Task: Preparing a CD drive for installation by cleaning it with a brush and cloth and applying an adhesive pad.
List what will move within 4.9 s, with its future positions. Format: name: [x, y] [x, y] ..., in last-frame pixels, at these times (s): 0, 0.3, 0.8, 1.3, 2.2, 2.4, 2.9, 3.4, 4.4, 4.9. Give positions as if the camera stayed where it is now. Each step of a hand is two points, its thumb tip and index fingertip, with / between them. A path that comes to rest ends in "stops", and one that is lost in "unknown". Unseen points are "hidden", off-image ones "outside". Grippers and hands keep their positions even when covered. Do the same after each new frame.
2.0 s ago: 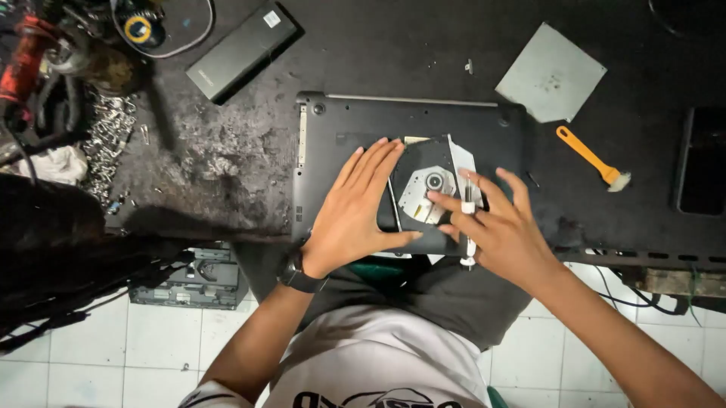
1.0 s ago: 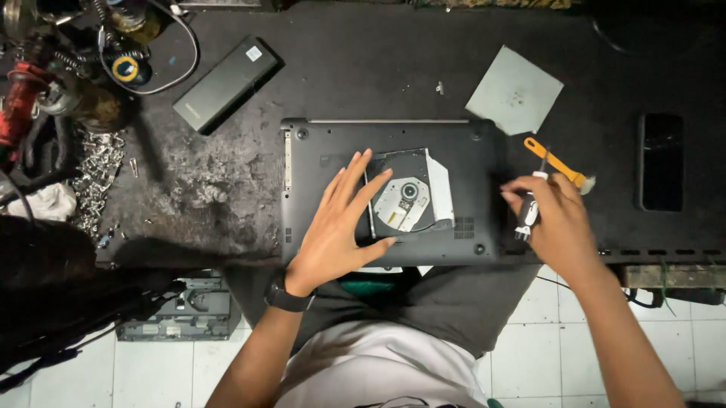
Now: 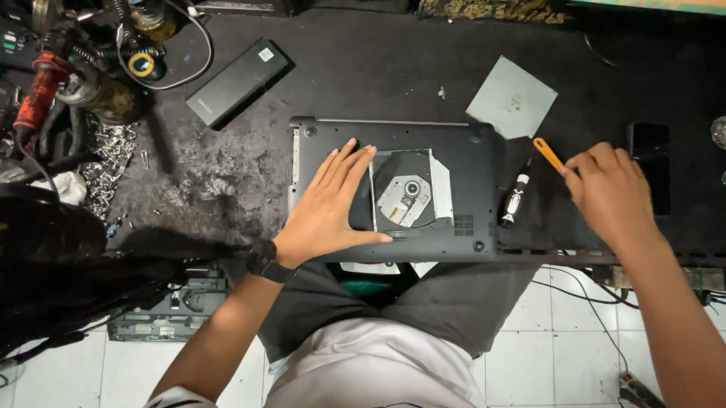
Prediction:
orange-handled brush: [558, 163] [519, 152] [400, 148] [393, 145] [485, 178] [471, 207] [423, 231] [451, 175] [403, 135] [430, 182]
right hand: [568, 177]/[574, 169] [523, 163]/[523, 170] [404, 156]/[405, 145] [392, 157]/[407, 155] [475, 191]/[492, 182] [466, 220]/[464, 216] [403, 234]/[401, 236] [440, 183]/[460, 170] [397, 141]/[407, 143] [414, 201]/[412, 203]

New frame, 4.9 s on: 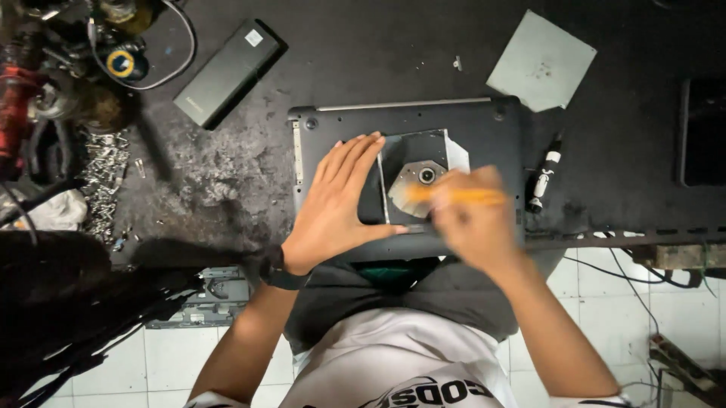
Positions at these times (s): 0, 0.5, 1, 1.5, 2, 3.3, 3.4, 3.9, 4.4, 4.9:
slim laptop CD drive: [422, 177] [414, 197] [441, 214] [445, 212] [444, 209] [447, 213] [446, 212] [447, 212] [448, 211] [407, 184]
orange-handled brush: [453, 196] [481, 198] [620, 238] [455, 287] [540, 239] [497, 259] [496, 258] [497, 258] [496, 261] [501, 226]
left hand: [405, 233]/[383, 140] [390, 241]/[399, 179] [381, 236]/[413, 216] [388, 223]/[419, 217] [382, 228]/[416, 213] [402, 210]/[422, 208] [402, 210]/[422, 208] [403, 209]/[423, 207] [404, 209]/[422, 207] [377, 205]/[377, 174]
right hand: [431, 196]/[430, 198] [484, 203]/[466, 194] [619, 229]/[621, 243] [443, 265]/[438, 265] [534, 230]/[533, 224] [522, 213]/[471, 213] [522, 211]/[471, 214] [511, 214]/[472, 213] [501, 213]/[472, 211] [513, 225]/[478, 220]

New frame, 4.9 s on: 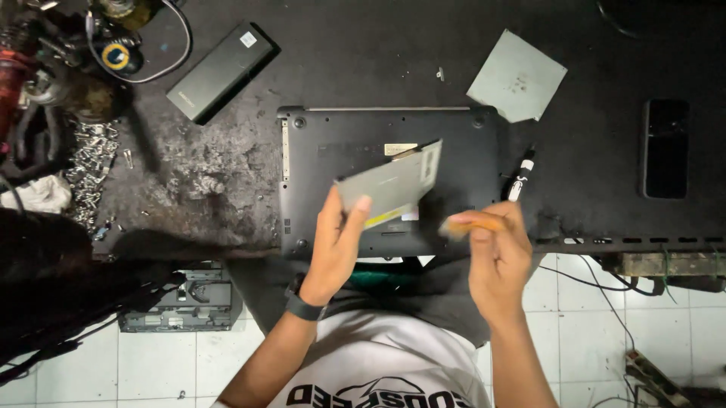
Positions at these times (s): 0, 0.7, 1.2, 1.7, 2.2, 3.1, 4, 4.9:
slim laptop CD drive: [389, 185] [398, 211] [371, 206] [361, 198] [399, 221] [415, 286] [387, 232] [345, 192]
orange-handled brush: [474, 224] [407, 234] [493, 205] [458, 237] [427, 207] [474, 249] [491, 247] [567, 179]
left hand: [360, 203]/[361, 175] [359, 226]/[354, 193] [328, 216]/[331, 183] [319, 214]/[334, 185] [403, 260]/[375, 199] [387, 300]/[415, 320] [347, 238]/[350, 202] [330, 195]/[301, 155]
right hand: [484, 223]/[454, 219] [405, 228]/[405, 223] [503, 199]/[486, 199] [464, 230]/[451, 241] [429, 200]/[421, 202] [487, 250]/[477, 264] [518, 262]/[468, 230] [543, 194]/[559, 168]

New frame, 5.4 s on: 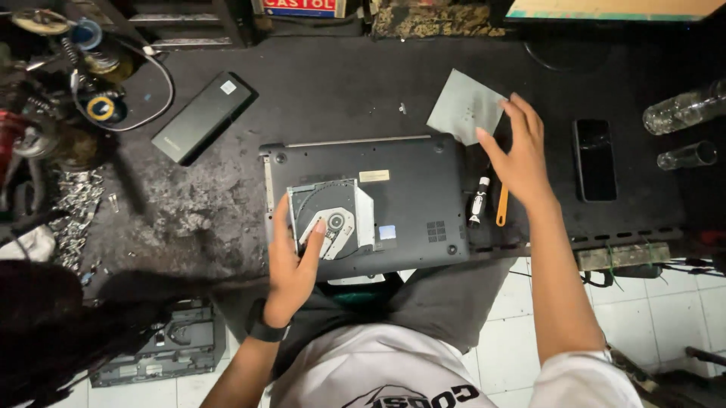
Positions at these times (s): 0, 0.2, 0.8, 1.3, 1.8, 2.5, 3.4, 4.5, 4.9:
slim laptop CD drive: [330, 220] [332, 220] [335, 216] [335, 214] [336, 211] [319, 196] [308, 205] [338, 203] [342, 204]
grey metal drive cover plate: [466, 108] [465, 107] [479, 105] [505, 125] [447, 140] [343, 223] [330, 208] [331, 205] [338, 206]
left hand: [316, 228]/[286, 196] [317, 226]/[290, 195] [326, 224]/[290, 184] [329, 226]/[301, 209] [287, 219]/[302, 203] [269, 217]/[310, 197] [280, 210]/[307, 196] [303, 209]/[305, 186] [301, 217]/[303, 195]
right hand: [478, 134]/[500, 105] [457, 132]/[489, 84] [483, 124]/[525, 66] [528, 140]/[548, 143] [478, 152]/[504, 155] [350, 193]/[341, 174] [329, 177]/[316, 161] [350, 174]/[343, 157] [366, 191]/[375, 177]

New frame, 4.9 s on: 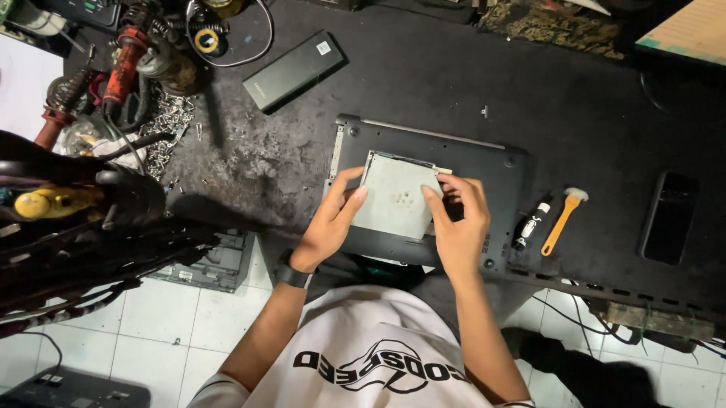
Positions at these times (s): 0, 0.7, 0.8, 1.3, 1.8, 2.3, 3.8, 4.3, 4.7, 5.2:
slim laptop CD drive: [399, 193] [401, 194] [400, 194] [398, 198] [400, 203] [455, 235] [431, 211] [452, 209] [445, 217] [436, 199]
grey metal drive cover plate: [398, 196] [401, 196] [400, 196] [398, 199] [400, 203] [456, 242] [432, 214] [452, 209] [445, 217] [436, 199]
left hand: [358, 193]/[365, 173] [355, 194]/[366, 180] [355, 194]/[367, 179] [354, 193]/[365, 177] [371, 190]/[377, 170] [413, 237]/[430, 218] [398, 198]/[390, 189] [427, 210]/[409, 214] [426, 206]/[435, 187] [416, 188]/[416, 165]
right hand: [427, 188]/[440, 178] [435, 184]/[442, 179] [435, 183]/[445, 180] [436, 190]/[432, 188] [434, 191]/[434, 179] [506, 239]/[486, 227] [484, 234]/[477, 236] [489, 235]/[483, 230] [492, 220]/[477, 215] [490, 210]/[475, 204]

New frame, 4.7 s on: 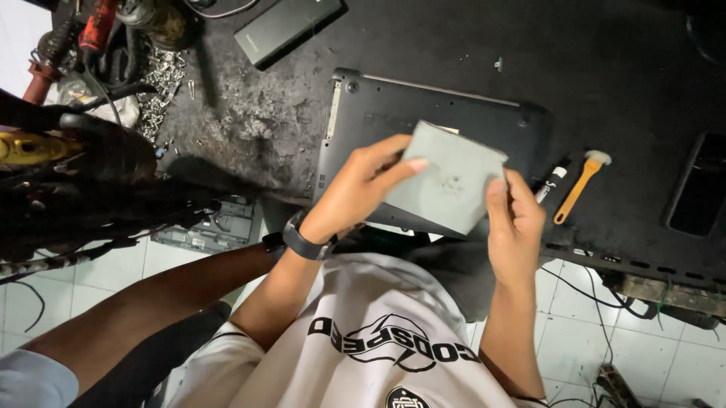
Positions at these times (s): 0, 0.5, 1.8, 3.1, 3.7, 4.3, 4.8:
slim laptop CD drive: [447, 178] [438, 159] [435, 159] [417, 168] [429, 172] [421, 171] [421, 172]
grey metal drive cover plate: [447, 178] [438, 159] [435, 160] [424, 182] [429, 173] [421, 171] [421, 172]
left hand: [424, 164]/[435, 144] [414, 146]/[417, 121] [409, 155]/[416, 139] [383, 161]/[399, 159] [413, 156]/[418, 137] [308, 231]/[323, 220] [351, 232]/[359, 241]
right hand: [499, 183]/[483, 178] [497, 172]/[481, 166] [479, 175]/[470, 180] [489, 204]/[480, 199] [479, 177]/[465, 192] [462, 170]/[468, 193] [459, 172]/[465, 197]

